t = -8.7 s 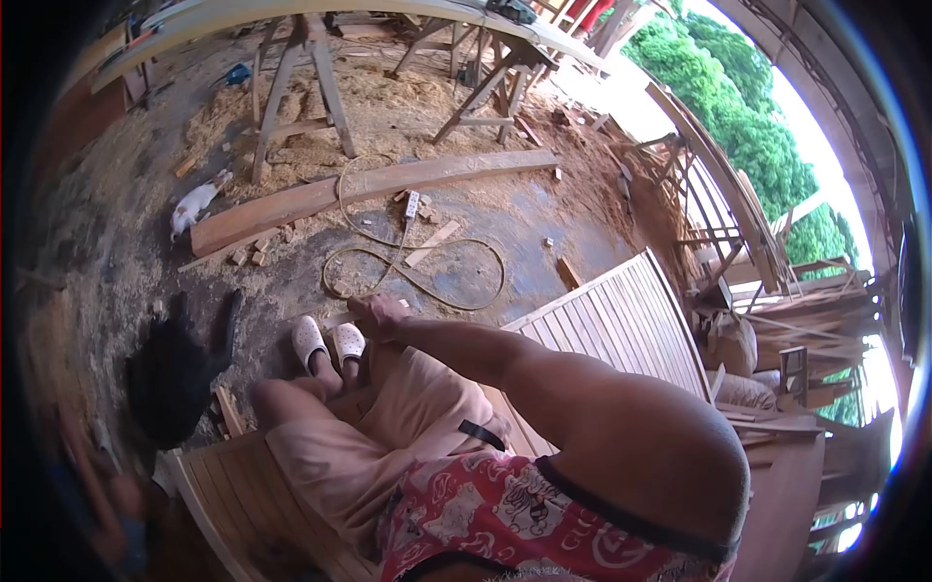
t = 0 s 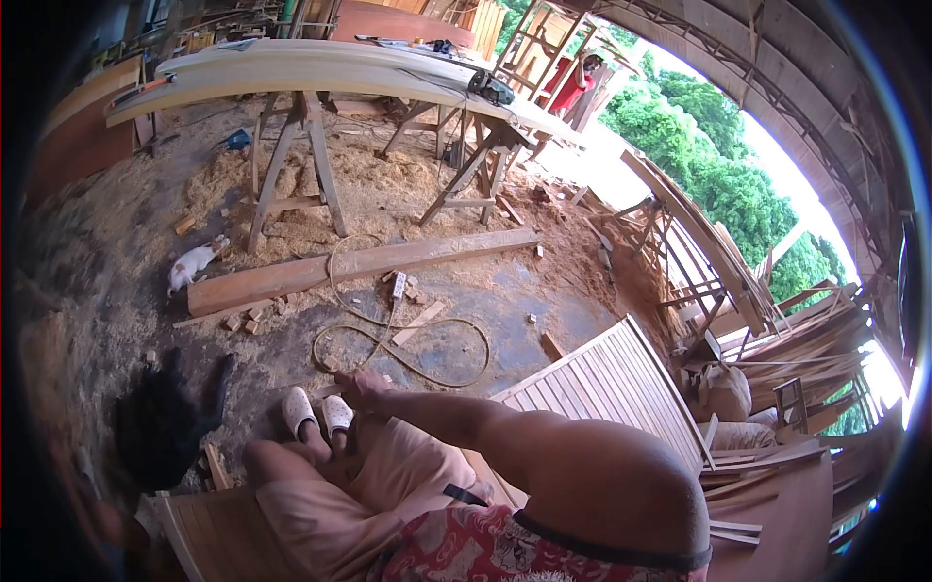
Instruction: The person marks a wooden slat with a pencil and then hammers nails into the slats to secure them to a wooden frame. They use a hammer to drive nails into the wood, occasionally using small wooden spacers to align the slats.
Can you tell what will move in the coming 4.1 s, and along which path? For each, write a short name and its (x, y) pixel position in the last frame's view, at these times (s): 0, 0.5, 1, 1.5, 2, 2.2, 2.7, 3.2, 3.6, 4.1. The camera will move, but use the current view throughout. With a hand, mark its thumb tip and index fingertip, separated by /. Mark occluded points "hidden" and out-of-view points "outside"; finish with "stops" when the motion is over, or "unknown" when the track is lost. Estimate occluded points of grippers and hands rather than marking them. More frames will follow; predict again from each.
small wooden spacer wedge: hidden (333, 374) (334, 373) (494, 231) (652, 104) (640, 100) (516, 262) (371, 438) (366, 424) (365, 422)

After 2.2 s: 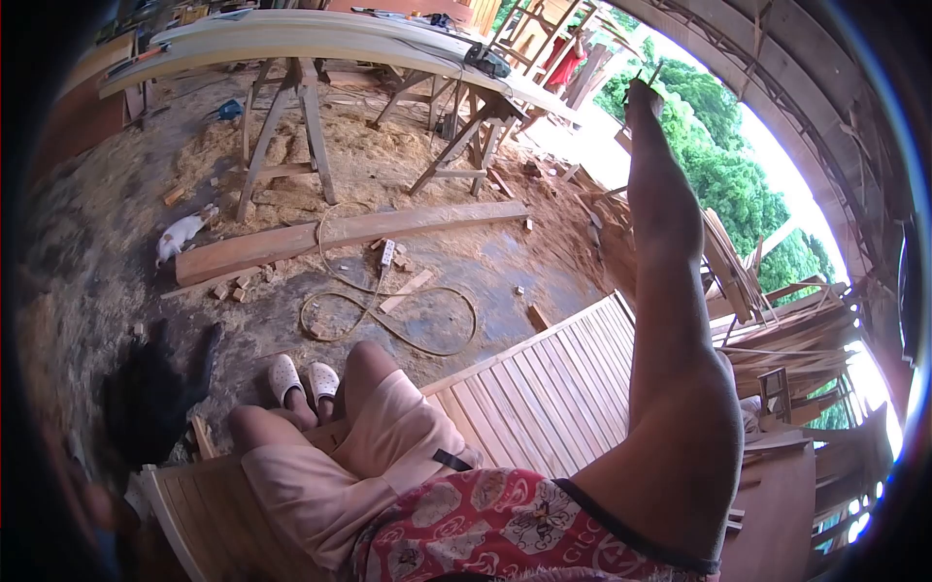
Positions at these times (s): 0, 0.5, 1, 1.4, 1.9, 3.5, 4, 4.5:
small wooden spacer wedge: (638, 76) (508, 222) (358, 401) (353, 386) (352, 385) (350, 383) (346, 384) (338, 384)
left hand: (237, 565)/(222, 576) (238, 561)/(218, 567) (238, 564)/(221, 574) (236, 562)/(219, 573) (236, 560)/(219, 570) (242, 561)/(226, 569) (146, 531)/(128, 522) unknown
right hand: (630, 80)/(626, 90) (413, 255)/(416, 259) (378, 407)/(378, 404) (372, 399)/(375, 398) (370, 398)/(371, 396) (374, 399)/(371, 396) (368, 397)/(366, 386) (360, 392)/(360, 382)

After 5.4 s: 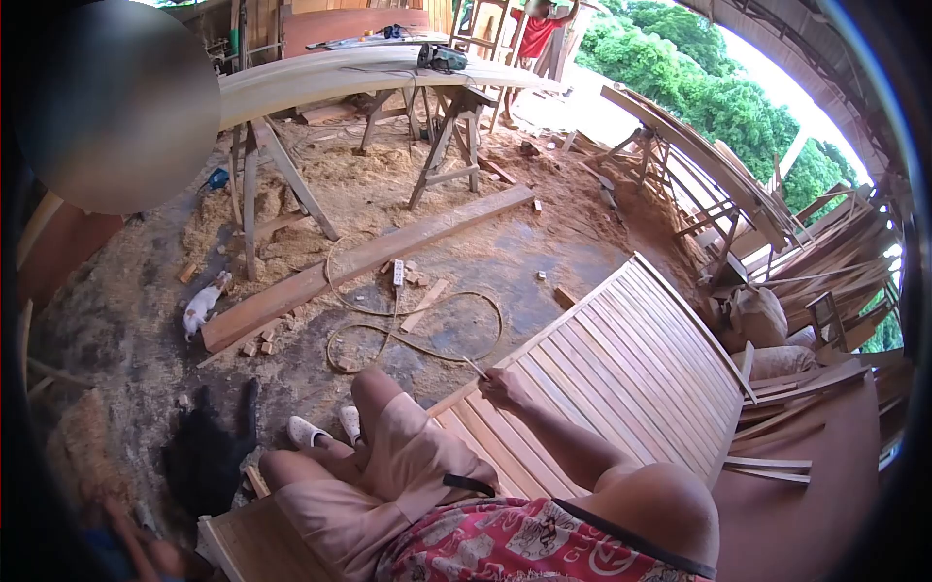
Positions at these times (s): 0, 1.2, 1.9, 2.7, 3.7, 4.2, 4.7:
small wooden spacer wedge: (475, 367) (568, 386) (577, 381) (604, 376) hidden hidden (237, 524)
thin wooden stick: hidden hidden hidden (614, 372) (568, 396) hidden hidden
left hand: (153, 524)/(138, 514) (366, 561)/(360, 578) (366, 560)/(365, 576) (366, 560)/(364, 577) (305, 486)/(320, 475) (273, 558)/(274, 547) (295, 577)/(278, 580)
right hand: (480, 380)/(482, 386) (573, 398)/(577, 400) (585, 392)/(587, 393) (606, 389)/(608, 396) (397, 435)/(382, 416) (313, 563)/(309, 566) (253, 512)/(251, 509)

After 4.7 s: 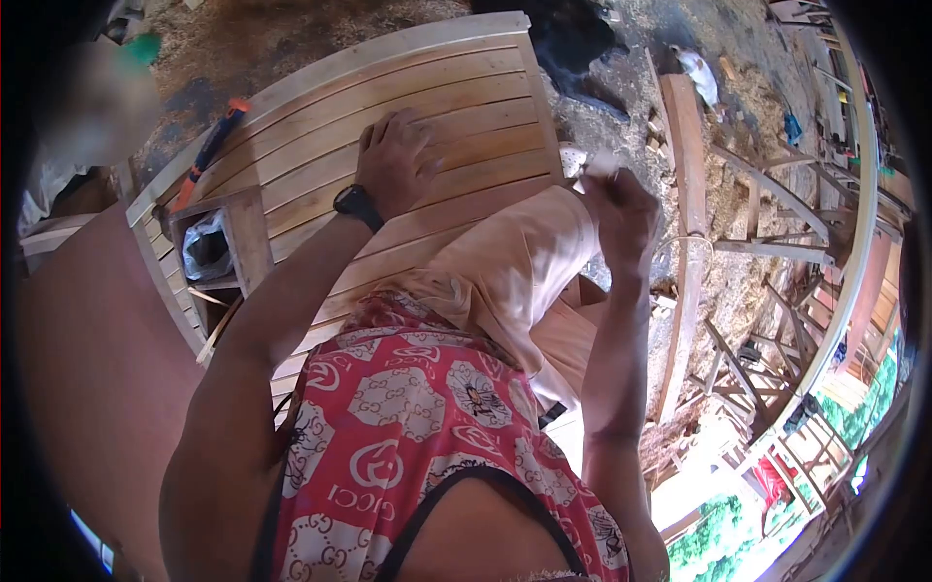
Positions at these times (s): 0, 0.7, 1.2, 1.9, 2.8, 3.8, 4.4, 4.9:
orange and blue claw hammer: (208, 153) (208, 153) (208, 153) (208, 153) (208, 153) (210, 174) (292, 126) (669, 237)
small wooden spacer wedge: (597, 170) (559, 99) (541, 93) stops
left hand: (435, 159)/(430, 126) (451, 136)/(448, 116) (451, 136)/(447, 117) (447, 137)/(443, 119) (217, 240)/(218, 235) (216, 230)/(212, 235) (245, 202)/(247, 182) (496, 116)/(488, 112)
right hand: (588, 181)/(589, 176) (545, 101)/(540, 91) (531, 103)/(526, 93) (547, 141)/(550, 119) (476, 184)/(472, 168) (222, 166)/(219, 149) (337, 181)/(351, 163) (643, 276)/(648, 281)

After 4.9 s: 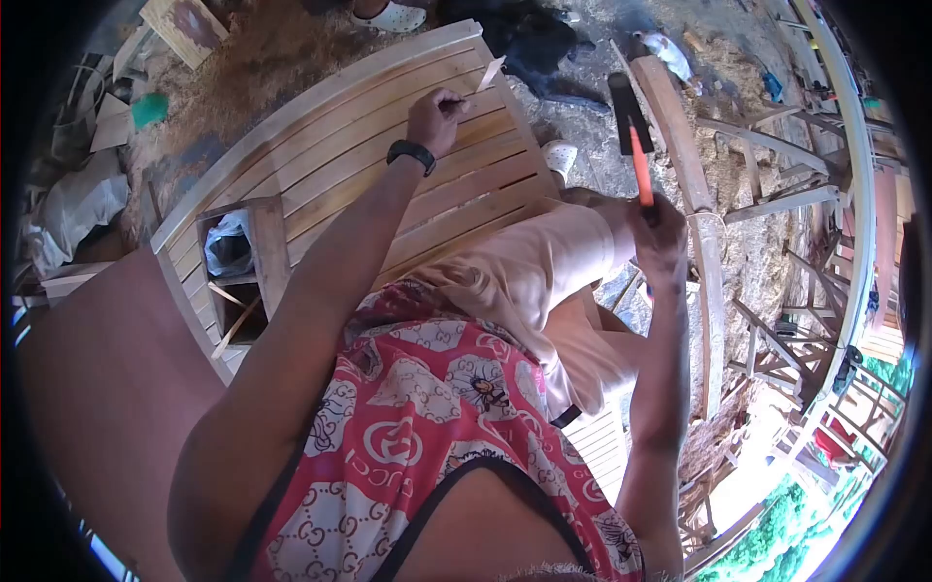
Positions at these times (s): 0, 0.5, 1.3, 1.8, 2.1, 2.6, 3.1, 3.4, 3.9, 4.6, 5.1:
orange and blue claw hammer: (639, 160) (612, 137) (594, 153) (568, 158) (564, 156) (551, 138) (541, 132) (547, 123) (569, 125) (544, 112) (597, 118)
left hand: (464, 101)/(458, 100) (456, 94)/(450, 96) (458, 102)/(456, 96) (469, 104)/(470, 102) (465, 99)/(466, 93) (469, 102)/(473, 97) (472, 103)/(477, 99) (471, 105)/(475, 99) (471, 121)/(459, 102) (475, 126)/(453, 101) (477, 127)/(453, 102)
right hand: (624, 200)/(634, 208) (639, 158)/(644, 157) (594, 192)/(589, 186) (565, 200)/(569, 194) (565, 200)/(568, 194) (555, 164)/(566, 162) (551, 158)/(562, 156) (555, 158)/(567, 156) (575, 155)/(583, 145) (564, 134)/(570, 129) (577, 145)/(567, 128)

